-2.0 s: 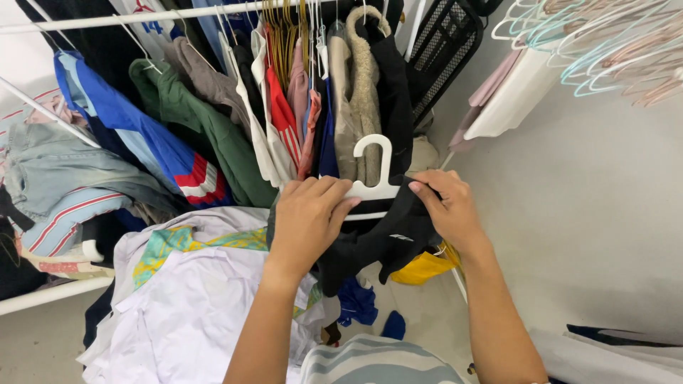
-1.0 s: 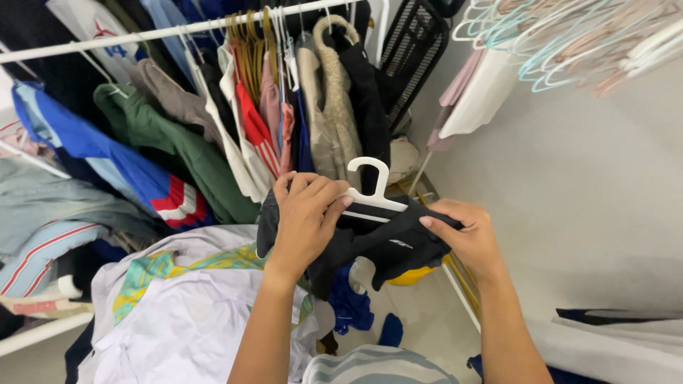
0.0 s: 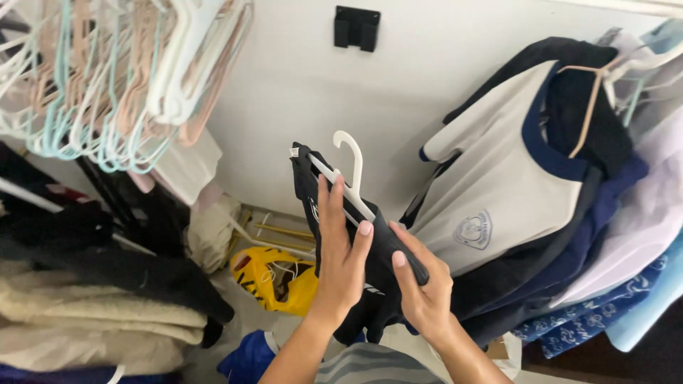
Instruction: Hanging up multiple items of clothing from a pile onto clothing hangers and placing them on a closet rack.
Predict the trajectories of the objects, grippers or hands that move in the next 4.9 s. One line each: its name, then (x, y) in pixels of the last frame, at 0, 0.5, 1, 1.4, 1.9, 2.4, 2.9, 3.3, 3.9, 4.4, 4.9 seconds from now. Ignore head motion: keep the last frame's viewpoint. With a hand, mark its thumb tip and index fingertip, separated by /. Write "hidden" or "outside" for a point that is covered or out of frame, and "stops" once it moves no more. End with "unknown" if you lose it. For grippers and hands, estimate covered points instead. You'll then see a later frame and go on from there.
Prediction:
black sports shirt: (368, 272) (448, 234) (486, 211) (497, 170) (514, 185) (322, 328) stops
white plastic hanger: (353, 197) (486, 136) (592, 84) (625, 85) (615, 83) (570, 83) hidden hidden hidden hidden hidden
left hand: (366, 220)/(337, 175) (462, 189)/(453, 134) (547, 124)/(546, 83) (579, 140)/(580, 93) (534, 169)/(536, 124) (328, 252)/(310, 200) outside outside outside outside outside
right hand: (398, 254)/(398, 226) (465, 255)/(482, 214) (526, 187)/(556, 148) (525, 222)/(588, 183) (481, 256)/(499, 231) (371, 250)/(374, 208) outside outside outside outside outside

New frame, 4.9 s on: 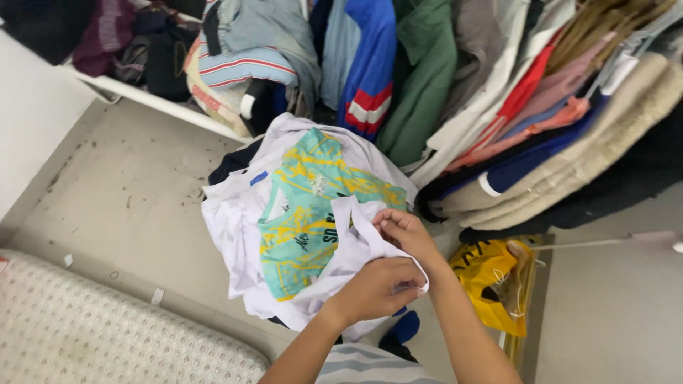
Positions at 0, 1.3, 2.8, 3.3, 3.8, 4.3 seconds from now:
white collared shirt: (352, 256) (589, 297) outside outside outside outside
left hand: (420, 294)/(419, 289) (652, 256)/(630, 267) outside outside outside outside
right hand: (382, 223)/(375, 224) outside outside outside outside outside

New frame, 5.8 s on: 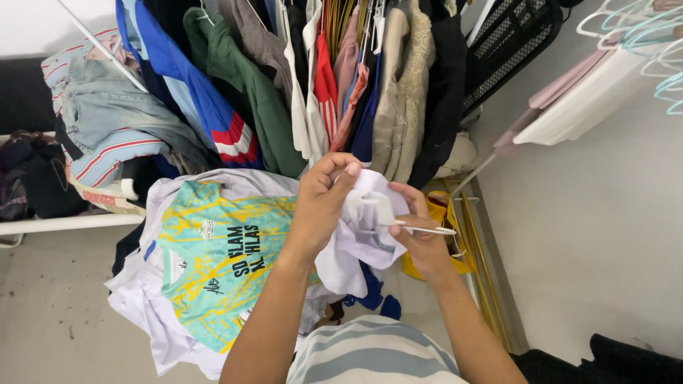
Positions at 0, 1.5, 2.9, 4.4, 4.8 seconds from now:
white collared shirt: (361, 235) (364, 233) (363, 218) (357, 223) (366, 220)
white plastic hanger: (386, 217) (363, 205) (381, 181) (356, 195) (367, 192)
left hand: (356, 166)/(360, 170) (331, 215)/(325, 211) (292, 215)/(276, 192) (352, 190)/(345, 182) (366, 189)/(359, 183)
right hand: (389, 230)/(383, 224) (379, 209)/(378, 201) (431, 183)/(433, 173) (417, 200)/(420, 175) (403, 198)/(403, 186)

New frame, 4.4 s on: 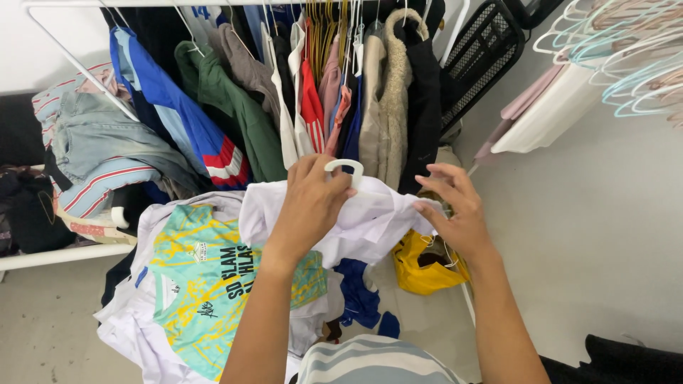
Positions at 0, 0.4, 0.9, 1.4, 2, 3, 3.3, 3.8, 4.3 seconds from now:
white collared shirt: (357, 224) (366, 222) (386, 232) (476, 250) (672, 365) outside outside outside outside
white plastic hanger: (357, 194) (368, 192) (398, 202) (522, 229) outside outside outside outside outside
left hand: (353, 191)/(346, 184) (366, 191)/(359, 185) (393, 202)/(380, 181) (489, 259)/(481, 207) outside outside outside outside outside
right hand: (414, 202)/(418, 178) (401, 201)/(401, 190) (425, 244)/(422, 229) (497, 297)/(502, 274) outside outside outside outside outside

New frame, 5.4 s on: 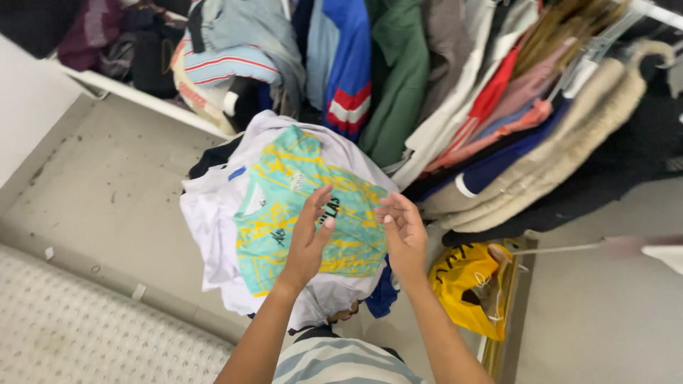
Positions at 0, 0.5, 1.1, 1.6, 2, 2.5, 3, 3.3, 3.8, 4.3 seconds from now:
green and yellow jersey: (304, 213) (304, 213) (357, 222) (365, 234) (411, 249) (471, 283) (501, 295) (516, 317) (497, 313) (506, 310)
left hand: (333, 219)/(328, 186) (258, 236)/(234, 228) (297, 224)/(302, 218) (400, 212)/(388, 214) (544, 245)/(513, 238) outside/(679, 308) outside outside outside outside
right hand: (385, 217)/(391, 194) (302, 214)/(296, 196) (309, 208)/(286, 190) (418, 223)/(426, 218) (532, 270)/(549, 268) (644, 331)/(665, 333) outside outside outside outside

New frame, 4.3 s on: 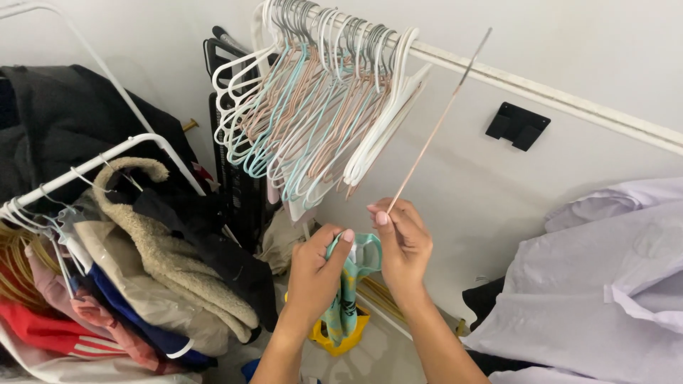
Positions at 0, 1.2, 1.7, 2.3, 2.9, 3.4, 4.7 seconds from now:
green and yellow jersey: (350, 283) outside outside outside outside outside outside
pink wire hanger: (429, 139) (163, 382) (188, 371) (220, 370) (207, 383) outside outside
left hand: (350, 235)/(346, 242) (199, 344)/(208, 348) (187, 365)/(188, 383) outside outside outside outside
right hand: (380, 214)/(372, 209) outside/(236, 349) outside/(209, 350) (272, 347)/(253, 357) (250, 358)/(235, 373) (240, 361)/outside (238, 372)/(234, 370)

